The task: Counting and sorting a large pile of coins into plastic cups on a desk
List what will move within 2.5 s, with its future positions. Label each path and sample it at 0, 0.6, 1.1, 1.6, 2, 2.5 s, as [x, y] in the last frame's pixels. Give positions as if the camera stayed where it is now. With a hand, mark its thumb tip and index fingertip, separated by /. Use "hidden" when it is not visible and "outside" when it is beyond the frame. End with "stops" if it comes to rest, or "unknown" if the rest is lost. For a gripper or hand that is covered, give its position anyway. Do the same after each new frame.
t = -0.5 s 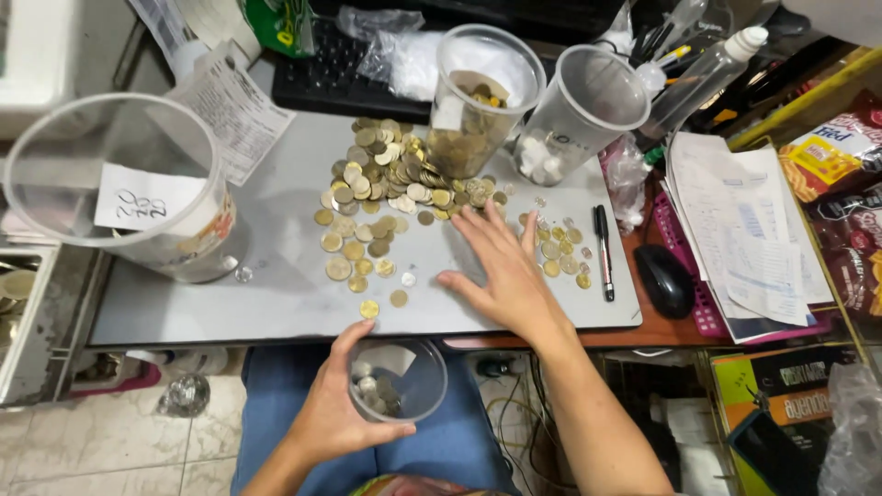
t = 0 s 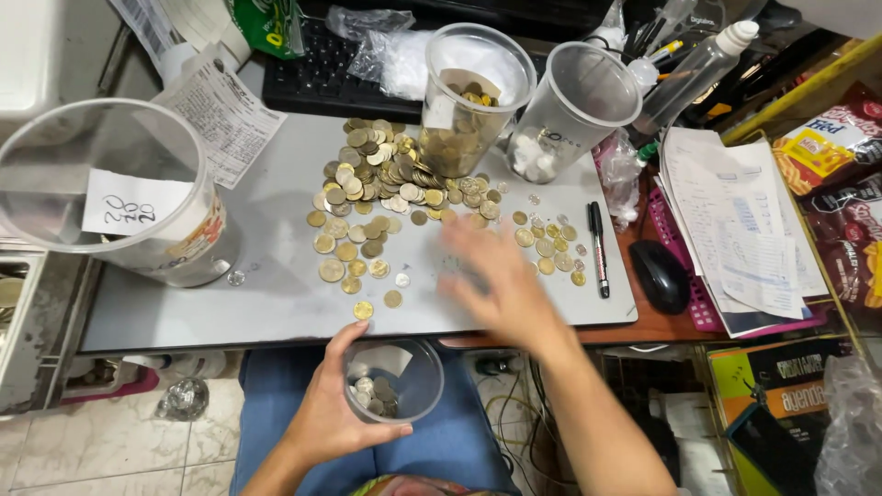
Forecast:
right hand: [443, 289]/[434, 246] [459, 246]/[467, 202] [464, 238]/[471, 201] [430, 341]/[430, 290] [449, 240]/[468, 190] [437, 346]/[423, 309]

